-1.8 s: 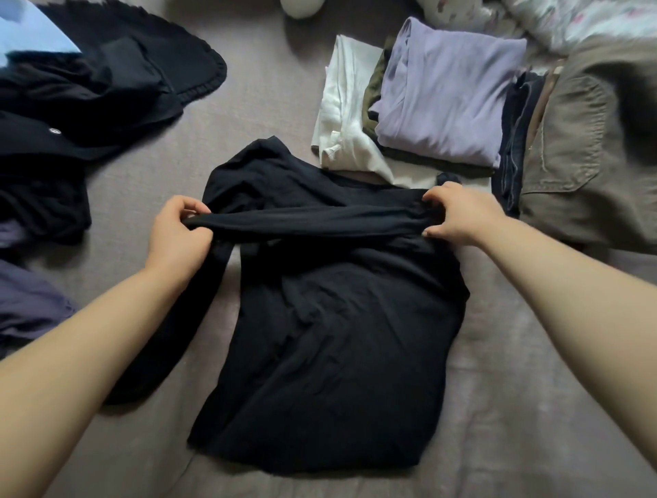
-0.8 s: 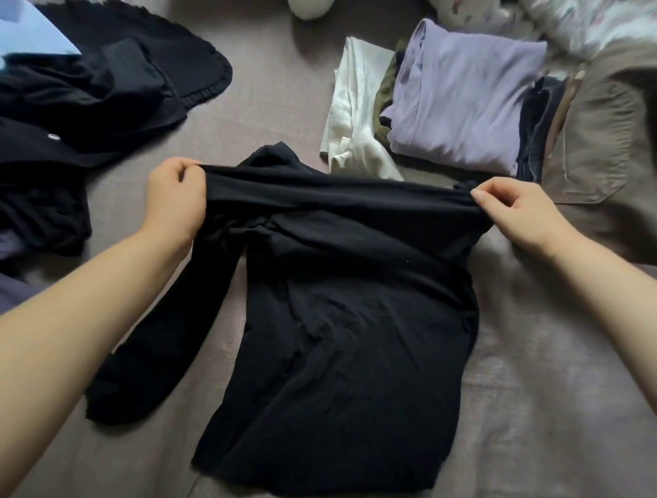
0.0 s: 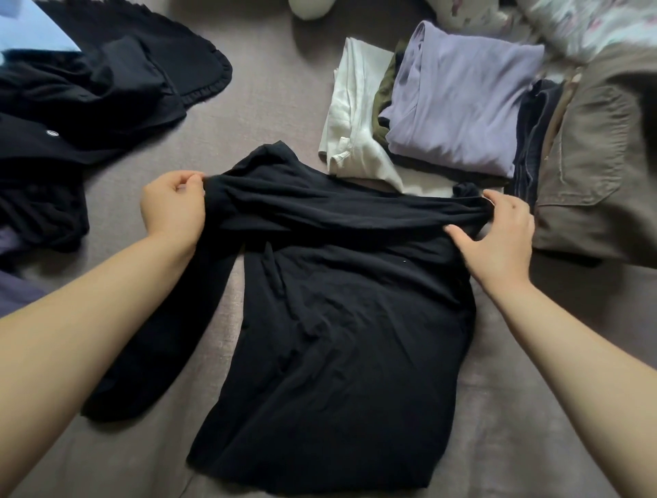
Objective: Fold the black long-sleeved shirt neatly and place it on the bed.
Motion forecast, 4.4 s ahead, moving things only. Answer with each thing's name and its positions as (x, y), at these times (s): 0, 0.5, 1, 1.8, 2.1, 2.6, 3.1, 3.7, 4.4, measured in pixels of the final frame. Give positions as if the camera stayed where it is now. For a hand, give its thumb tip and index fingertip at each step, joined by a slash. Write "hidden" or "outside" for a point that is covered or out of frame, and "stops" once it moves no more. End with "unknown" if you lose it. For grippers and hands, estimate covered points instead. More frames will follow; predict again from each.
black long-sleeved shirt: (346, 320) (351, 319) (354, 322) (344, 333) (345, 351) (343, 366) (337, 375) (341, 364) (343, 351)
left hand: (200, 173)/(208, 173) (209, 162)/(205, 134) (268, 358)/(241, 351) (219, 447)/(223, 446) (203, 477)/(210, 475) (202, 496)/(204, 497) (195, 475)/(198, 485) outside/(221, 494) outside
right hand: (448, 225)/(485, 194) (454, 237)/(467, 233) (435, 344)/(462, 346) outside outside outside outside outside outside

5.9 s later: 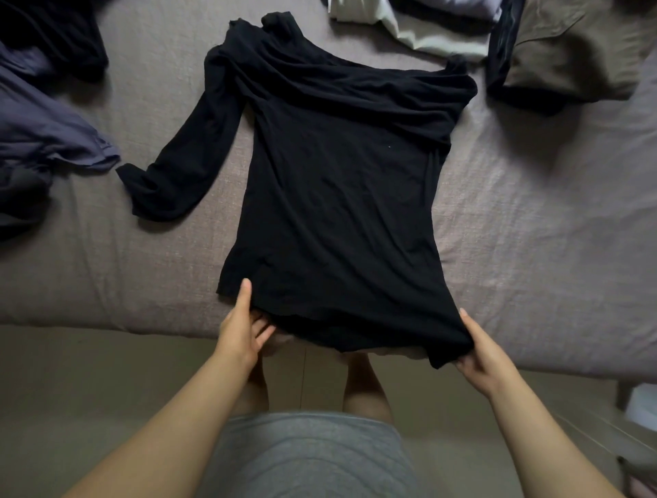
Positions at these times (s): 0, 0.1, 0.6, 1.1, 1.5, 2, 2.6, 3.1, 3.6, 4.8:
black long-sleeved shirt: (339, 190) (338, 191) (339, 191) (339, 189) (348, 184) (346, 196) (340, 205) (338, 202) (339, 204) (354, 153)
left hand: (253, 283)/(257, 290) (249, 291)/(242, 296) (180, 233)/(166, 238) (177, 144)/(164, 137) (209, 152)/(201, 97) (220, 69)/(227, 74) (280, 42)/(252, 19) (270, 69)/(275, 47) (278, 83)/(241, 30) (241, 139)/(245, 139)
right hand: (455, 312)/(440, 314) (460, 316)/(446, 319) (323, 297)/(329, 267) (228, 183)/(233, 190) (272, 128)/(268, 113) (413, 74)/(410, 67) (459, 88)/(481, 80) (458, 75)/(470, 81) (440, 130)/(449, 142) (469, 175)/(464, 167)

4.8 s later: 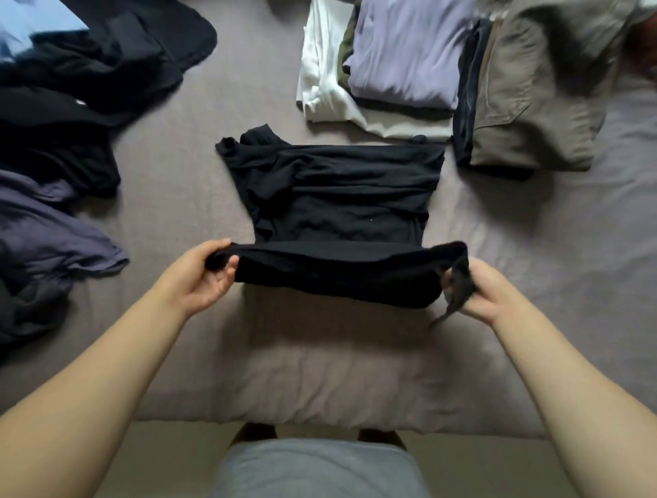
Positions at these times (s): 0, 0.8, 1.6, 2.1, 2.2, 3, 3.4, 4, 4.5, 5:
black long-sleeved shirt: (339, 231) (338, 194) (343, 285) (349, 220) (355, 189) (339, 256) (329, 250) (250, 240) (273, 253) (315, 257)
left hand: (229, 244)/(231, 247) (264, 155)/(230, 159) (265, 267)/(269, 279) (238, 189)/(255, 185) (231, 161)/(249, 147) (241, 263)/(252, 257) (382, 309)/(363, 269) (197, 297)/(189, 296) (255, 200)/(266, 223) (269, 283)/(276, 265)
right hand: (442, 256)/(434, 253) (410, 166)/(451, 172) (415, 270)/(418, 281) (465, 186)/(448, 196) (471, 176)/(459, 168) (441, 287)/(431, 278) (403, 261)/(403, 247) (253, 241)/(274, 225) (286, 213)/(295, 210) (343, 284)/(337, 278)

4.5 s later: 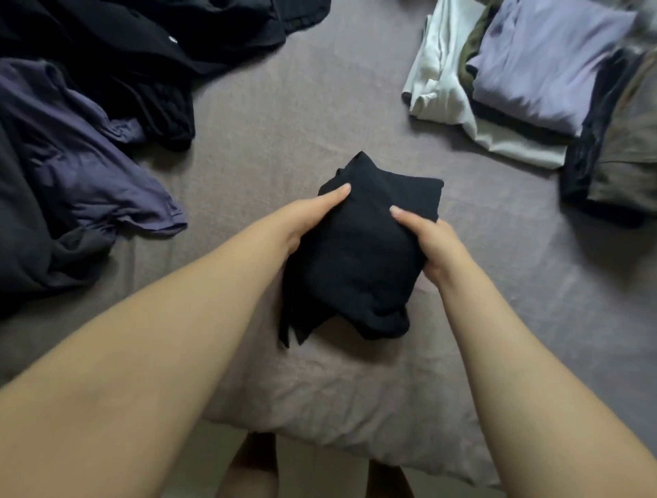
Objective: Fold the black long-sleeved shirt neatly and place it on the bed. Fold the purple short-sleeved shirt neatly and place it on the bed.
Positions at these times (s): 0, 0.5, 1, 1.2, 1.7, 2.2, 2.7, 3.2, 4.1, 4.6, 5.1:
black long-sleeved shirt: (359, 252) (438, 267) (386, 341) (378, 309) (386, 315) (393, 333) (607, 35) (561, 57) (550, 60) stops
left hand: (358, 188)/(352, 216) (373, 285)/(390, 267) (348, 353)/(356, 341) (352, 280)/(330, 278) (373, 272)/(379, 286) (386, 314)/(389, 321) (569, 8)/(574, 3) (576, 14)/outside (507, 68)/(504, 39) (252, 188)/(238, 143) (90, 209)/(92, 154)
right hand: (388, 209)/(391, 208) (465, 305)/(464, 298) (422, 358)/(421, 351) (421, 302)/(429, 300) (409, 323)/(410, 312) (436, 327)/(412, 331) outside (580, 23)/outside (569, 75)/(585, 42) (391, 298)/(409, 235) (358, 277)/(381, 234)

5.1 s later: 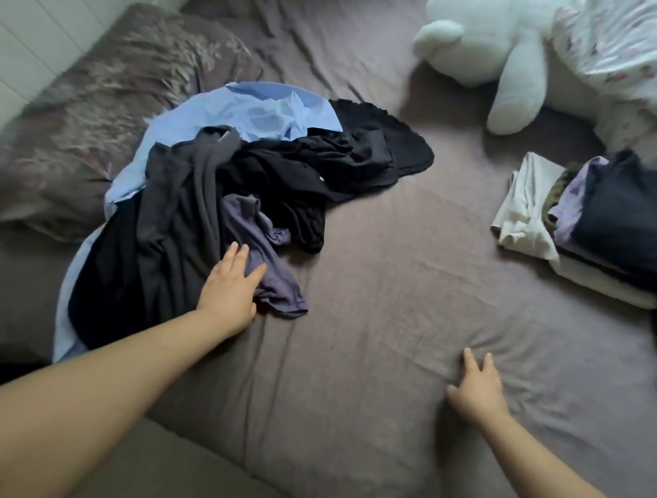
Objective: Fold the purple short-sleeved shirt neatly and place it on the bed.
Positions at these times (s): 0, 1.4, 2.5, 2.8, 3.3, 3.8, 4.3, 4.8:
purple short-sleeved shirt: (257, 246) outside outside outside outside (585, 418) (411, 372) (420, 371)
left hand: (256, 295)/(265, 256) (472, 416)/(512, 440) outside outside (518, 426)/(508, 399) (406, 317)/(436, 259) (340, 396)/(329, 379) (398, 344)/(390, 305)
right hand: (447, 384)/(469, 346) outside outside outside outside outside (474, 471)/(478, 476) (475, 370)/(460, 336)

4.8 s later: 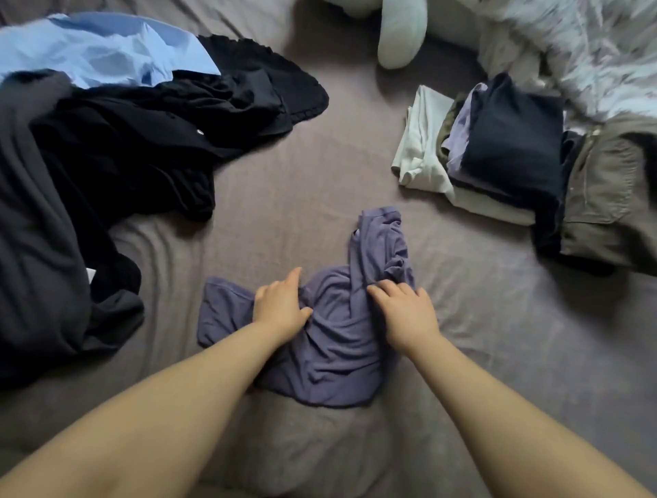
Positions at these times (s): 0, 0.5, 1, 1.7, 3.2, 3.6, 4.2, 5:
purple short-sleeved shirt: (334, 323) (348, 349) (343, 353) (340, 343) (350, 368) (339, 358) (351, 380) (341, 361)
left hand: (310, 301)/(297, 263) (256, 473)/(255, 462) (294, 436)/(288, 424) (383, 360)/(377, 376) (367, 380)/(352, 377) (405, 398)/(398, 383) (314, 299)/(327, 295) (253, 413)/(256, 408)
right hand: (386, 310)/(370, 280) (482, 405)/(490, 385) (453, 420)/(465, 393) (414, 438)/(424, 415) (443, 368)/(388, 355) (403, 379)/(368, 364) (501, 401)/(508, 397) (331, 423)/(315, 416)

